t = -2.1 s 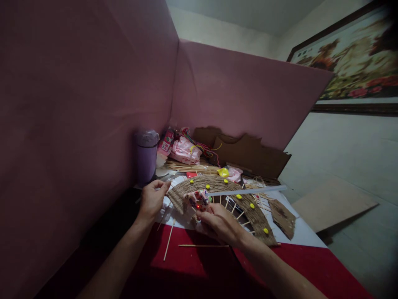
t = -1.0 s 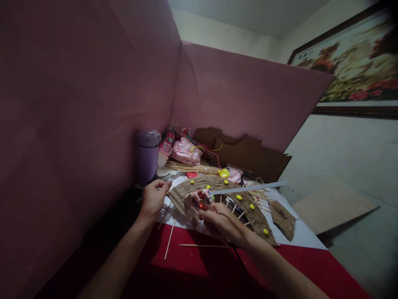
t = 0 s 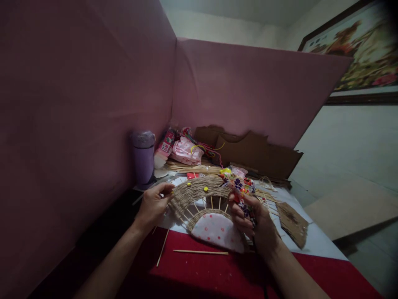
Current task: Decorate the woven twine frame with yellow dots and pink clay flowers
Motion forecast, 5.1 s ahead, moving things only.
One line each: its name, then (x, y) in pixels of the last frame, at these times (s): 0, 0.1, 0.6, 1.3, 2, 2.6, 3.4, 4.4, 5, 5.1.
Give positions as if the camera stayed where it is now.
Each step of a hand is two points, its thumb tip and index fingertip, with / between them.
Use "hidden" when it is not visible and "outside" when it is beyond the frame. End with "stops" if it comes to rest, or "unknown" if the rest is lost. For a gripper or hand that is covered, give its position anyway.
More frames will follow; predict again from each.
left hand: (175, 193)/(175, 189) (178, 198)/(176, 196) (175, 204)/(180, 205) (178, 202)/(180, 207) (175, 198)/(176, 195) (177, 198)/(176, 187) (176, 199)/(178, 187) (180, 205)/(186, 207) (171, 186)/(173, 189) (171, 187)/(174, 189)

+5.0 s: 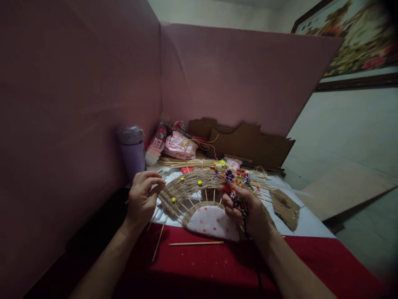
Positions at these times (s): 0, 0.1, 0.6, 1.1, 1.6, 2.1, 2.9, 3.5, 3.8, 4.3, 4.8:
floral-patterned hot glue gun: (233, 183) (234, 183) (343, 208) (329, 213) (306, 212) (308, 215) (305, 214) (304, 215) (313, 223) stops
left hand: (162, 183)/(164, 185) (162, 183)/(165, 185) (167, 183)/(164, 186) (163, 180)/(161, 181) (162, 182)/(159, 180) (163, 182)/(161, 181) (163, 182)/(160, 182) (164, 183)/(161, 181) (164, 184)/(163, 183) (162, 182)/(161, 189) (157, 169)/(161, 163)
right hand: (234, 187)/(224, 189) (235, 187)/(225, 188) (306, 202)/(289, 206) (314, 220)/(308, 212) (309, 218)/(294, 202) (308, 223)/(297, 209) (305, 223)/(293, 208) (307, 230)/(296, 208) (312, 206)/(309, 200) (273, 164)/(266, 165) (259, 180)/(254, 179)

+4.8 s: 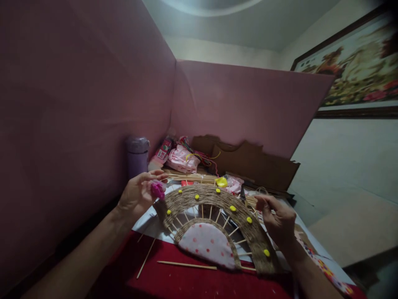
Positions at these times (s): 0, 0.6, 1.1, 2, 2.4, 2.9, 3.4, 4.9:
small plastic bag of pink clay: (157, 190) (226, 222) (226, 216) (219, 215) (224, 220) (227, 223) (226, 226) (217, 212)
left hand: (157, 177)/(161, 172) (230, 227)/(234, 203) (233, 222)/(230, 207) (230, 211)/(227, 212) (227, 209)/(228, 205) (229, 208)/(230, 209) (230, 211)/(232, 213) (224, 204)/(220, 208)
right hand: (259, 200)/(253, 199) (236, 229)/(234, 227) (240, 217)/(240, 230) (238, 221)/(230, 215) (236, 222)/(228, 218) (235, 218)/(228, 217) (232, 222)/(228, 222) (229, 227)/(225, 225)

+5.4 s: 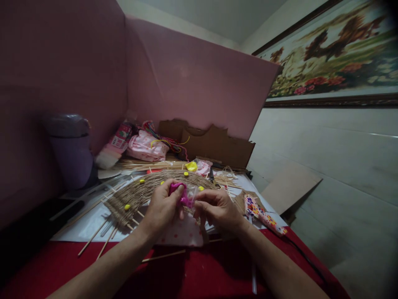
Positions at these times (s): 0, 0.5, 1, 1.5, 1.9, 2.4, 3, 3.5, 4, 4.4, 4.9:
small piece of pink clay: hidden hidden hidden hidden hidden hidden hidden (197, 199) (222, 174) (209, 192) (209, 196)
left hand: (188, 186)/(184, 191) (190, 187)/(186, 193) (189, 187)/(184, 191) (194, 190)/(189, 198) (193, 191)/(189, 196) (195, 190)/(190, 197) (197, 197)/(191, 192) (196, 202)/(187, 197) (192, 190)/(183, 188) (191, 189)/(183, 189) (193, 189)/(187, 189)
right hand: (194, 204)/(190, 204) (197, 202)/(193, 202) (198, 207)/(187, 196) (198, 197)/(195, 202) (194, 207)/(189, 203) (197, 195)/(196, 202) (196, 202)/(193, 200) (194, 207)/(194, 205) (227, 175)/(223, 177) (205, 189)/(202, 188) (197, 198)/(192, 193)

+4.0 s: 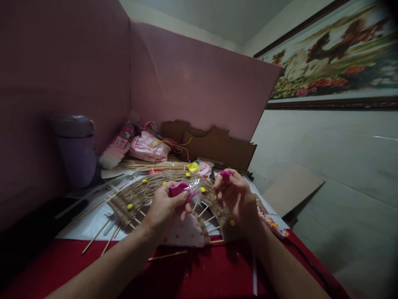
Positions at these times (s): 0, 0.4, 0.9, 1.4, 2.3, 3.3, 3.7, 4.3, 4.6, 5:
small plastic bag of pink clay: (183, 191) (184, 190) (185, 192) (186, 193) (192, 198) (196, 217) (197, 220) (197, 223) (197, 220) (199, 220)
small piece of pink clay: (225, 175) (212, 192) (211, 197) (218, 193) hidden (215, 198) (215, 198) (216, 199) (217, 199) hidden
left hand: (194, 191)/(186, 189) (193, 189)/(186, 189) (196, 190)/(190, 189) (196, 190)/(190, 189) (204, 202)/(197, 196) (201, 195)/(197, 200) (204, 200)/(200, 203) (203, 201)/(199, 207) (203, 200)/(201, 204) (202, 198)/(201, 204)
right hand: (229, 176)/(225, 178) (207, 190)/(204, 188) (200, 199)/(194, 194) (208, 192)/(202, 190) (208, 189)/(209, 196) (201, 202)/(205, 202) (202, 201)/(205, 204) (201, 202)/(205, 206) (203, 200)/(206, 205) (208, 198)/(211, 203)

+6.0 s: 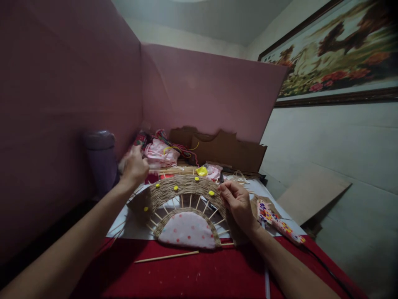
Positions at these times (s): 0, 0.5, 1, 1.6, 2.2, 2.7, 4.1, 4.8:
small plastic bag of pink clay: (150, 177) hidden hidden hidden hidden hidden hidden (160, 179)
small piece of pink clay: hidden hidden hidden hidden hidden hidden (230, 177) (214, 196)
left hand: (148, 159)/(145, 148) (161, 183)/(162, 180) (161, 184)/(163, 182) (161, 183)/(162, 180) (162, 185)/(163, 179) (161, 176)/(161, 173) unknown
right hand: (221, 186)/(220, 192) (217, 189)/(218, 196) (217, 190)/(218, 196) (218, 189)/(219, 195) (218, 189)/(219, 195) (230, 182)/(227, 182) (229, 178)/(231, 177) (217, 197)/(214, 193)

